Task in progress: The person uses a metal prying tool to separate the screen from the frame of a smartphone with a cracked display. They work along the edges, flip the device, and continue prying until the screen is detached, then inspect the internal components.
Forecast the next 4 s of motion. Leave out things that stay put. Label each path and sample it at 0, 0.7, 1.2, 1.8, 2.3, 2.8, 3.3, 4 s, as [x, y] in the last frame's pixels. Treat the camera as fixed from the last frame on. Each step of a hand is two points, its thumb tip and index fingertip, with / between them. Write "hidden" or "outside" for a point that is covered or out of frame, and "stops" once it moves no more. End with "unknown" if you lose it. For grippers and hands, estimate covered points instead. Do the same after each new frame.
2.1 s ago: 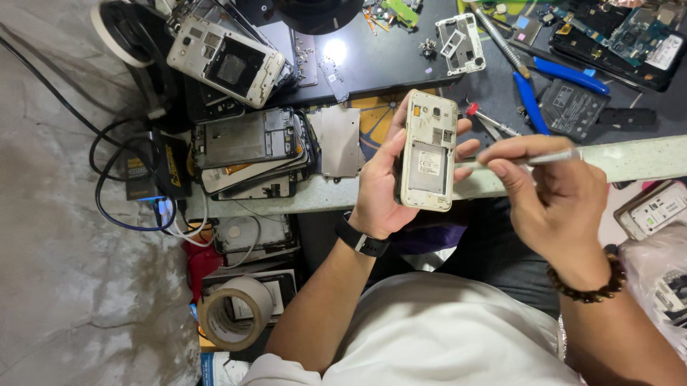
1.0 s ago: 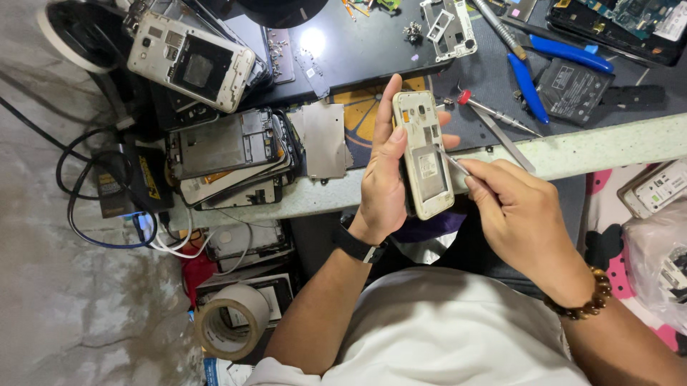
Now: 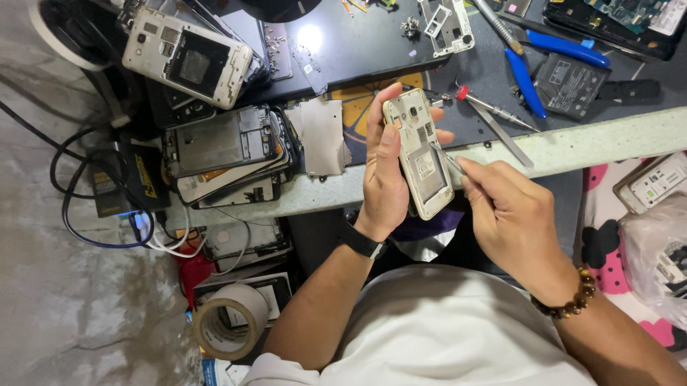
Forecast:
metal prying tool: [457, 166] [451, 164] [438, 164] [438, 167] [434, 166] [431, 164] [428, 161] [422, 163]
left hand: [388, 127]/[397, 88] [377, 120]/[397, 88] [371, 120]/[391, 86] [372, 119]/[395, 92] [372, 120]/[396, 93] [371, 117]/[396, 89] [362, 111]/[396, 86] [367, 112]/[408, 86]
right hand: [464, 180]/[461, 159] [467, 180]/[455, 157] [455, 184]/[446, 161] [460, 188]/[443, 165] [452, 177]/[443, 162] [455, 180]/[441, 162] [449, 174]/[438, 159] [440, 176]/[431, 161]

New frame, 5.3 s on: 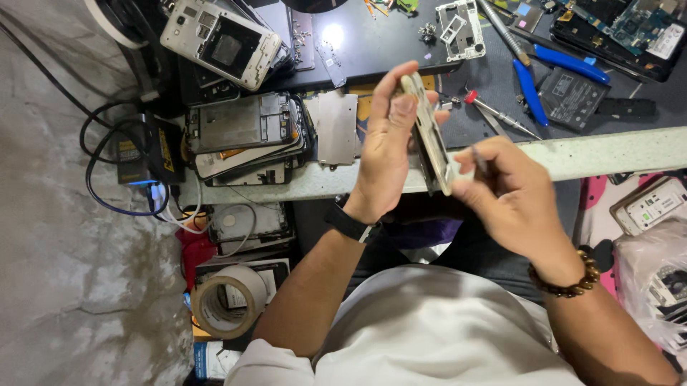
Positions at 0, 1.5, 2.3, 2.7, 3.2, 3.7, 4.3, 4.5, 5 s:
cracked smartphone with cream frame: [427, 135] [437, 114] [435, 120] [435, 118] [431, 122] [430, 117] [443, 137] [442, 134] [446, 128]
metal prying tool: [480, 164] [477, 154] [471, 161] [472, 163] [470, 159] [470, 158] [468, 135] [464, 130] [471, 123]
left hand: [402, 100]/[411, 69] [416, 157]/[415, 127] [419, 157]/[413, 120] [419, 158]/[411, 117] [423, 173]/[422, 131] [410, 168]/[409, 131] [422, 192]/[423, 156] [421, 187]/[421, 152] [421, 173]/[418, 144]
right hand: [453, 181]/[459, 159] [472, 161]/[461, 144] [459, 159]/[449, 161] [461, 154]/[451, 160] [462, 152]/[448, 159] [472, 142]/[449, 156] [434, 154]/[444, 125] [433, 149]/[436, 124] [433, 139]/[449, 107]

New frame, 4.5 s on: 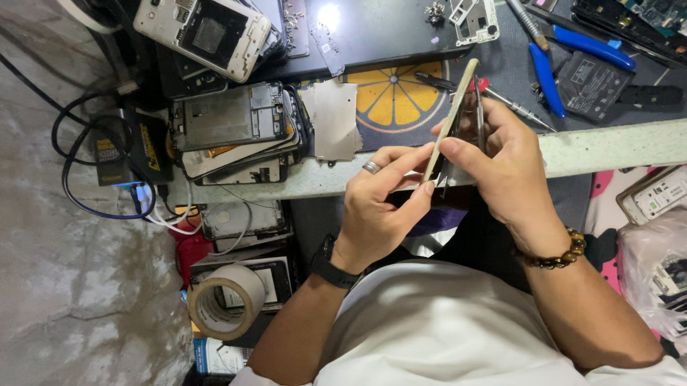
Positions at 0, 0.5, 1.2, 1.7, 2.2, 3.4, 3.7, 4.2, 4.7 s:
cracked smartphone with cream frame: [455, 124] [460, 117] [458, 115] [462, 117] [466, 117] [482, 111] [486, 111] [500, 101] [493, 108]
metal prying tool: [480, 120] [488, 112] [487, 110] [487, 110] [495, 108] [515, 107] [514, 106] [533, 95] [520, 110]
left hand: [430, 184]/[431, 145] [431, 168]/[429, 135] [421, 136]/[426, 103] [432, 132]/[431, 92] [435, 130]/[437, 92] [455, 150]/[458, 124] [452, 145]/[456, 116] [444, 153]/[462, 134] [455, 155]/[455, 141]
right hand: [445, 141]/[448, 112] [445, 129]/[463, 93] [438, 140]/[475, 87] [434, 140]/[476, 95] [444, 139]/[482, 87] [465, 130]/[488, 91] [462, 128]/[489, 87] [483, 119]/[503, 86] [480, 117]/[492, 88]

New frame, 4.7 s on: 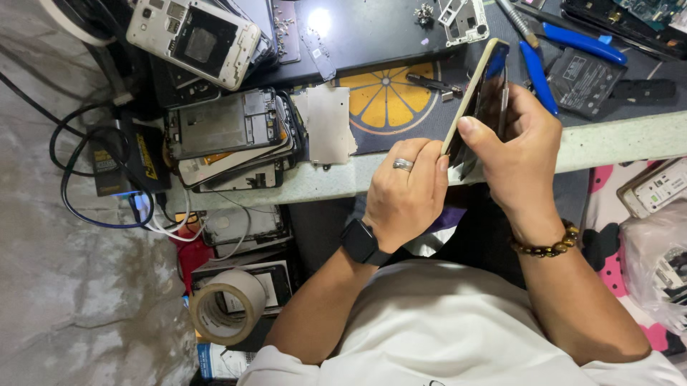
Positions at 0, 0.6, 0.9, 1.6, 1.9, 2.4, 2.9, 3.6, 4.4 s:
cracked smartphone with cream frame: [478, 109] [477, 109] [474, 112] [462, 113] [438, 110] [430, 121] [429, 133] [435, 135] [442, 135]
metal prying tool: [505, 110] [509, 108] [500, 107] [490, 112] [503, 115] [535, 118] [516, 125] [516, 147] [537, 136]
left hand: [442, 157]/[441, 143] [446, 164]/[444, 137] [440, 149]/[445, 128] [440, 147]/[446, 131] [410, 132]/[417, 118] [404, 131]/[414, 120] [403, 145]/[414, 135] [421, 140]/[427, 133] [424, 139]/[427, 125]
right hand: [466, 119]/[478, 90] [460, 131]/[483, 92] [454, 131]/[476, 88] [451, 130]/[463, 101] [518, 107]/[505, 109] [510, 115]/[520, 104] [495, 124]/[501, 115] [491, 139]/[499, 134] [516, 130]/[522, 124]

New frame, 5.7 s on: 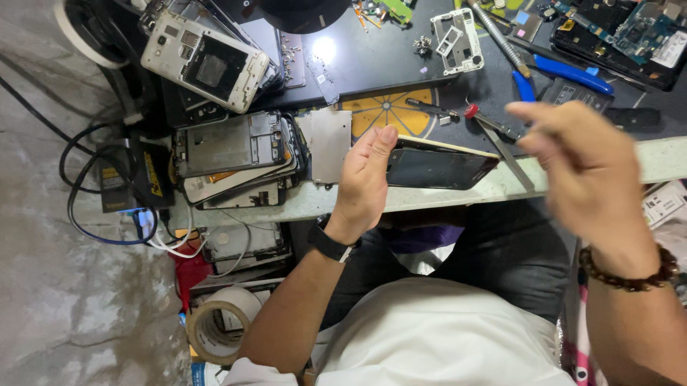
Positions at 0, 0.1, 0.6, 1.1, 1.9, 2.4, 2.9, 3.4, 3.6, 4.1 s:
cracked smartphone with cream frame: [435, 163] [433, 164] [444, 181] [426, 186] [424, 194] [429, 197] [434, 201] stops
metal prying tool: [526, 129] [505, 139] [473, 153] [477, 156] [476, 153] [479, 155] [491, 170] [481, 183] [484, 174] [490, 164]
left hand: [387, 131]/[403, 145] [385, 130]/[402, 145] [407, 131]/[426, 144] [385, 147]/[415, 150] [387, 153]/[409, 159] [387, 151]/[410, 161] [392, 153]/[414, 174] [412, 162]/[414, 182] [413, 160]/[413, 180] [391, 151]/[423, 156]
right hand: [532, 139]/[521, 119] [507, 152]/[495, 129] [455, 161]/[450, 155] [457, 157]/[451, 152] [457, 154]/[454, 161] [456, 160]/[450, 165] [468, 168]/[459, 167] [458, 181]/[448, 183] [462, 174]/[449, 177] [471, 169]/[452, 182]

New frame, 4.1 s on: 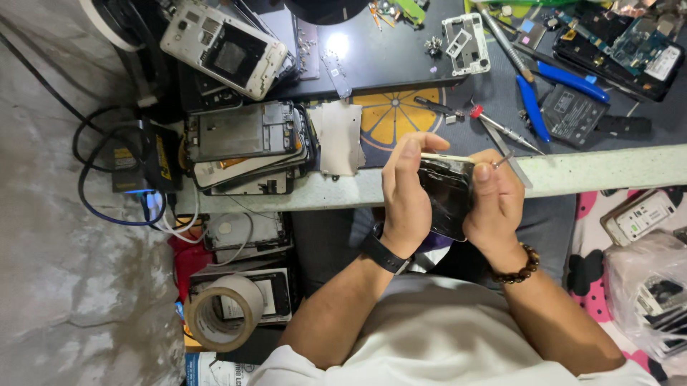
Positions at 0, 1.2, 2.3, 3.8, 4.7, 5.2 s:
cracked smartphone with cream frame: [445, 196] [490, 195] [503, 190] [510, 171] [480, 158] [470, 162]
metal prying tool: [501, 160] [528, 147] [534, 156] [551, 160] [550, 194] [510, 205]
left hand: [409, 143]/[439, 150] [491, 142]/[508, 105] [523, 134]/[532, 76] [529, 120]/[540, 63] [507, 185]/[466, 115] [495, 192]/[477, 130]
right hand: [484, 164]/[462, 178] [517, 158]/[495, 176] [517, 169]/[506, 158] [526, 173]/[516, 145] [511, 187]/[525, 158] [494, 196]/[505, 163]

